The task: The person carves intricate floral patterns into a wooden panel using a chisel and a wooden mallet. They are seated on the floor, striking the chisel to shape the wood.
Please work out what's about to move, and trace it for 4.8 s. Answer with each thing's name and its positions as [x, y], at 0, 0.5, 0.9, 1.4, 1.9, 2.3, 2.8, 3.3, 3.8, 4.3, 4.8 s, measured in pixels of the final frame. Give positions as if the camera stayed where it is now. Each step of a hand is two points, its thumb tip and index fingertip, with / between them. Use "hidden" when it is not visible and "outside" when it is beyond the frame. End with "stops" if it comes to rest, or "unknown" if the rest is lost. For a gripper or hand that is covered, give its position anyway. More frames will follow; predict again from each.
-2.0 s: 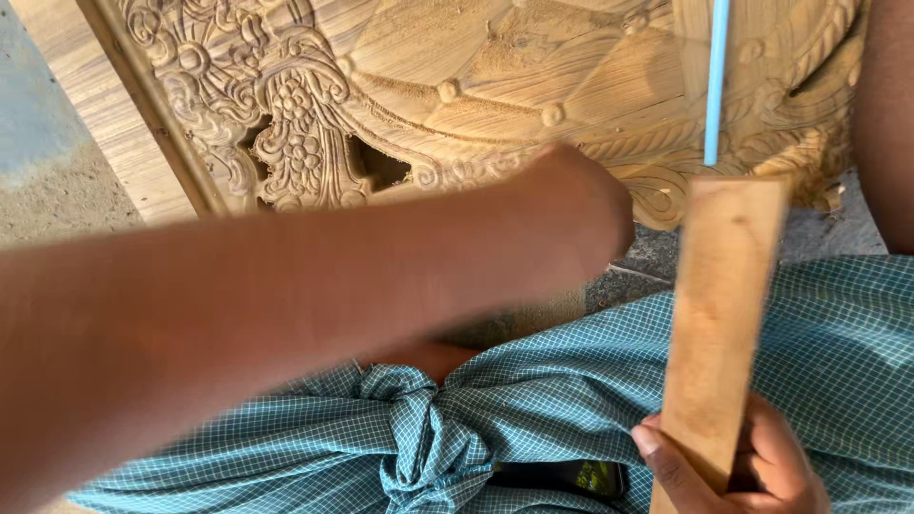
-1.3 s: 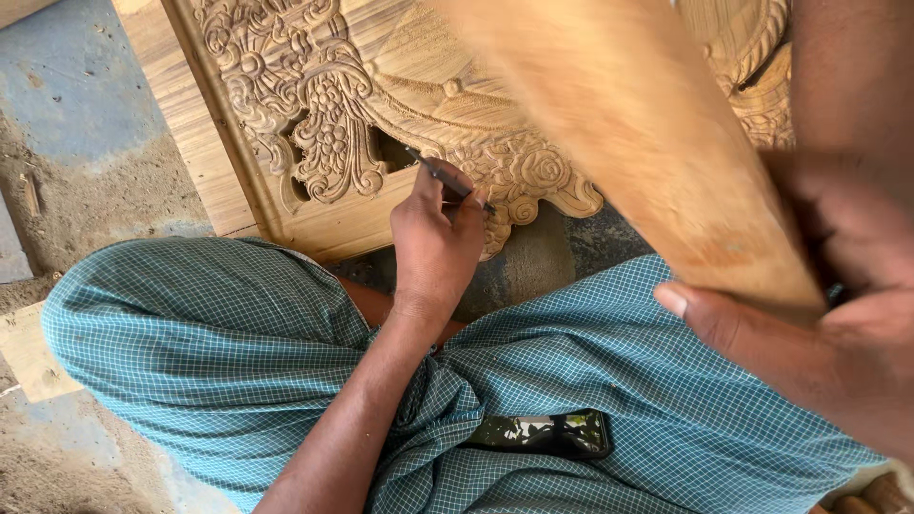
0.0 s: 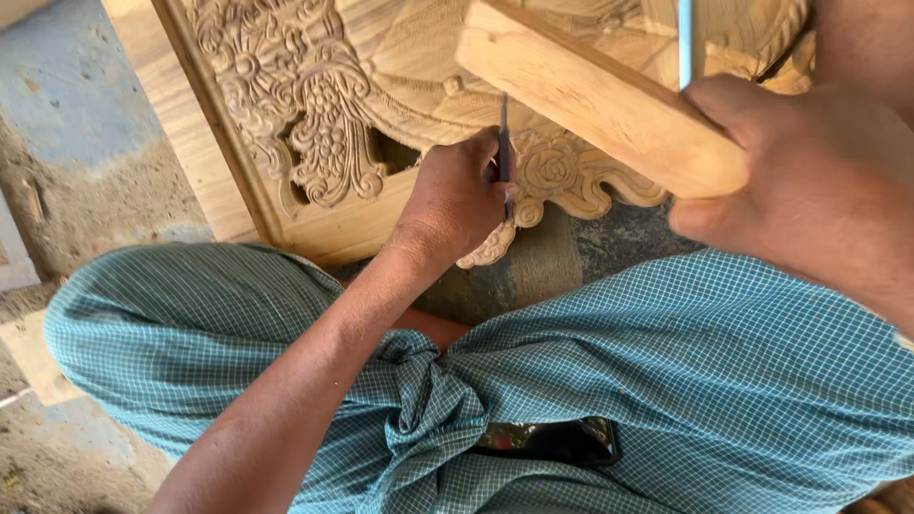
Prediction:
wooden block mallet: [664, 136] [714, 242] [791, 283] [736, 226] [530, 122] [537, 106] [559, 191] [560, 211] [530, 245] [531, 185] [706, 165]
thin metal chisel: [504, 154] [552, 175] [595, 190] [438, 177] [436, 177] [439, 181] [444, 222] [439, 249] [458, 219] [477, 188] [497, 156]
left hand: [510, 184]/[498, 169] [524, 190]/[539, 184] [540, 206]/[554, 201] [469, 192]/[456, 183] [464, 195]/[453, 187] [470, 202]/[460, 195] [462, 209]/[454, 194] [458, 219]/[455, 245] [446, 212]/[426, 217] [457, 208]/[450, 207] [500, 185]/[491, 168]
right hand: [683, 194]/[690, 107] [695, 278]/[725, 228] [702, 343]/[740, 314] [683, 333]/[720, 274] [584, 231]/[585, 102] [551, 175]/[543, 33] [614, 237]/[588, 151] [626, 265]/[572, 162] [594, 256]/[544, 201] [587, 248]/[573, 110] [675, 222]/[701, 153]

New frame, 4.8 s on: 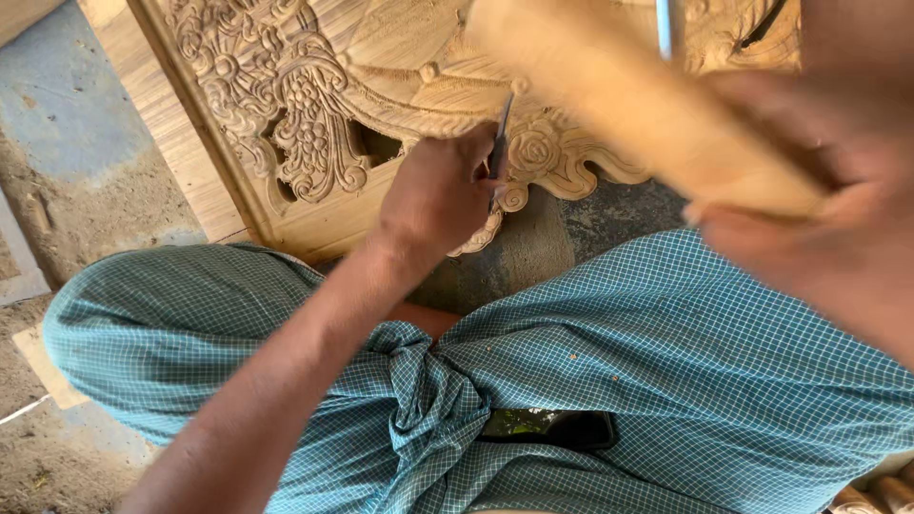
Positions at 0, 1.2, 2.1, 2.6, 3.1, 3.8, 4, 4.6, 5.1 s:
wooden block mallet: [714, 150] [742, 251] [824, 2] [740, 106] [740, 269] [808, 268] [718, 198] [732, 71] [693, 126]
thin metal chisel: [498, 150] [466, 137] [482, 134] [512, 134] [555, 162] [517, 131] [503, 128] stops
left hand: [503, 180]/[493, 162] [496, 167]/[481, 147] [498, 170]/[487, 157] [511, 170]/[511, 158] [530, 182]/[544, 186] [512, 162]/[520, 152] [506, 166]/[502, 156] [510, 166]/[507, 155] [501, 169]/[499, 161]
right hand: [683, 211]/[709, 138] [699, 315]/[746, 223] [665, 127]/[668, 28] [699, 212]/[702, 112] [719, 325]/[774, 262] [737, 350]/[796, 275] [687, 288]/[725, 186] [702, 93]/[727, 11] [698, 170]/[722, 75]

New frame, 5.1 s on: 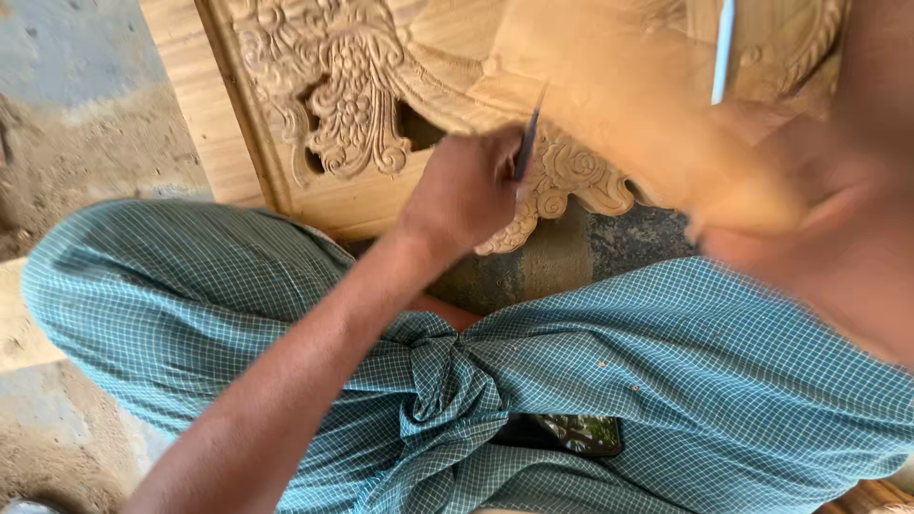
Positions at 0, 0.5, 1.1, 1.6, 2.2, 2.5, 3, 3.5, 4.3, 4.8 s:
wooden block mallet: [714, 171] [800, 171] [855, 168] [698, 185] [508, 214] [644, 200] [817, 281] [736, 285] [706, 138] [666, 134]
thin metal chisel: [526, 146] [513, 167] [522, 167] [493, 173] [481, 166] [475, 162] [546, 181] [543, 193] [504, 144] [469, 155]
left hand: [516, 183]/[516, 175] [508, 195]/[507, 184] [516, 197]/[511, 183] [503, 196]/[496, 185] [477, 204]/[469, 199] [505, 168]/[499, 141] [524, 195]/[545, 186] [530, 197]/[543, 197] [497, 179]/[503, 160] [481, 186]/[474, 164]
right hand: [716, 212]/[745, 130] [738, 244]/[774, 179] [782, 261]/[801, 260] [694, 235]/[701, 130] [590, 255]/[539, 167] [628, 264]/[643, 155] [737, 365]/[775, 294] [679, 321]/[727, 232] [614, 223]/[609, 107] [620, 220]/[601, 110]

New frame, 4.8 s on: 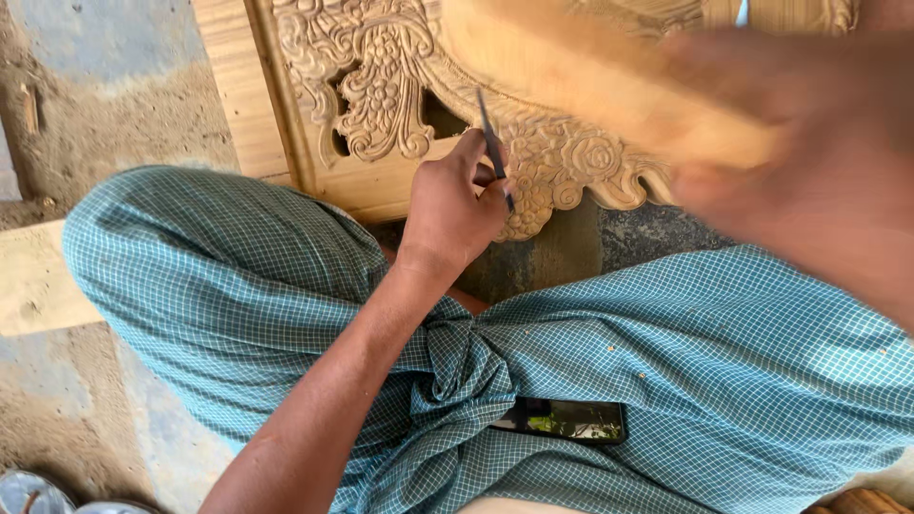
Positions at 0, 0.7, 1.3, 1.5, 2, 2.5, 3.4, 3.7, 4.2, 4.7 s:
wooden block mallet: [700, 126] [652, 161] [838, 175] [848, 191] [757, 262] [709, 295] [726, 266] [718, 285] [764, 288] [789, 292]
thin metal chisel: [494, 148] [503, 183] [547, 149] [563, 157] [586, 189] [597, 230] [525, 97] [389, 269] [373, 303] [348, 220]
left hand: [504, 179]/[498, 157] [510, 188]/[493, 166] [538, 183]/[536, 166] [546, 183]/[556, 170] [554, 199]/[575, 196] [584, 219]/[579, 231] [524, 124]/[523, 119] [399, 263]/[391, 256] [428, 303]/[415, 285] [409, 223]/[396, 209]
right hand: [649, 209]/[640, 101] [632, 214]/[638, 107] [721, 264]/[759, 183] [716, 267]/[752, 187] [710, 319]/[770, 261] [662, 342]/[732, 303] [683, 298]/[730, 261] [675, 303]/[716, 262] [738, 299]/[743, 258] [761, 315]/[763, 275]

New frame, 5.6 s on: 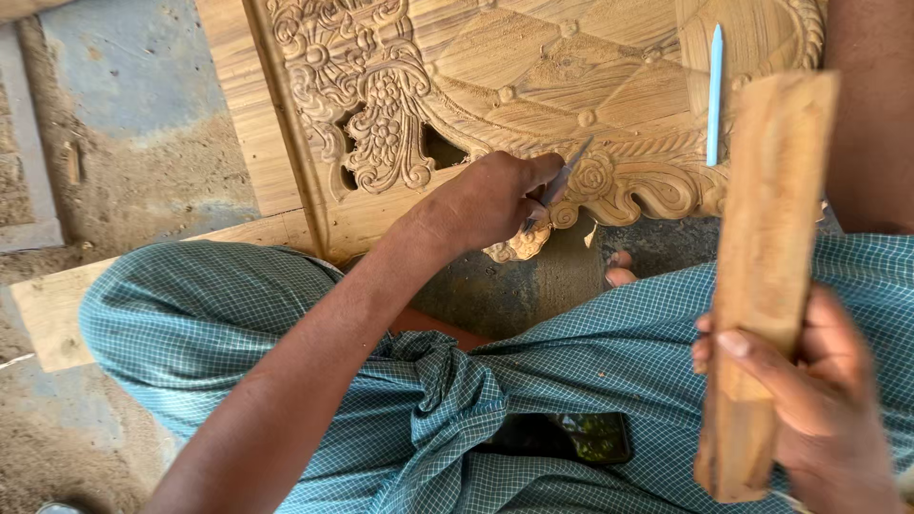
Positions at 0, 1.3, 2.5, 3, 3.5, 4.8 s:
wooden block mallet: [761, 286] [760, 119] [545, 260] [631, 219] [609, 150] [734, 213]
thin metal chisel: [557, 183] [504, 175] hidden hidden [478, 189] [563, 167]
left hand: [539, 209]/[550, 193] [514, 203]/[505, 187] [504, 233]/[489, 233] [502, 215]/[489, 215] [506, 198]/[493, 192] [554, 195]/[553, 178]
right hand: [734, 337]/[739, 291] [670, 186]/[646, 95] [618, 279]/[564, 216] [632, 264]/[640, 163] [621, 188]/[607, 88] [723, 271]/[734, 204]

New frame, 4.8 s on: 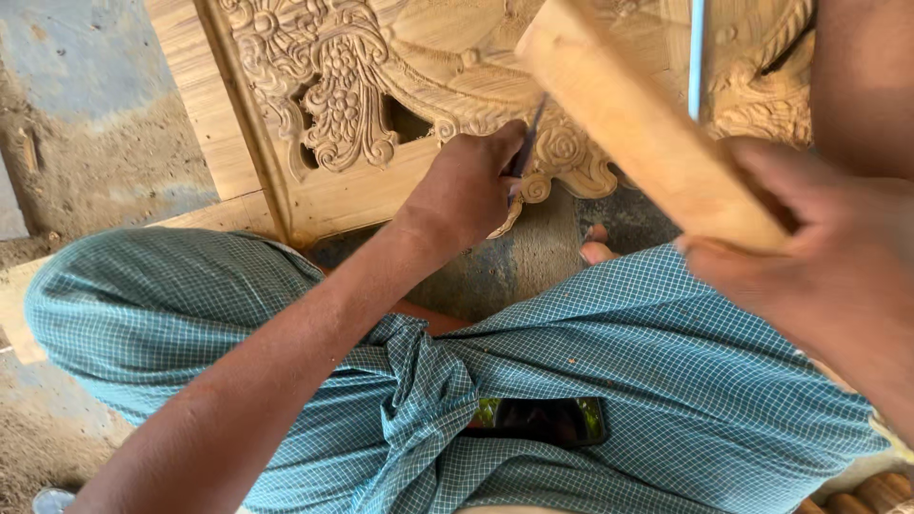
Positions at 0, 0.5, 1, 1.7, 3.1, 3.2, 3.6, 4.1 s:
wooden block mallet: [700, 186] [698, 285] [696, 325] [699, 345] [785, 385] [705, 331] [829, 324] [804, 163]
thin metal chisel: [524, 147] [571, 176] [588, 206] hidden [587, 238] [585, 237] [580, 187] [539, 146]
left hand: [517, 178]/[514, 159] [538, 197]/[561, 183] [541, 209]/[583, 204] [565, 218]/[583, 213] [547, 226]/[574, 232] [551, 227]/[579, 234] [547, 199]/[582, 199] [518, 188]/[526, 162]
right hand: [690, 250]/[701, 176] [688, 325]/[723, 296] [671, 375]/[714, 335] [662, 400]/[684, 364] [674, 384]/[725, 342] [656, 386]/[707, 336] [720, 368]/[753, 332] [715, 228]/[737, 155]

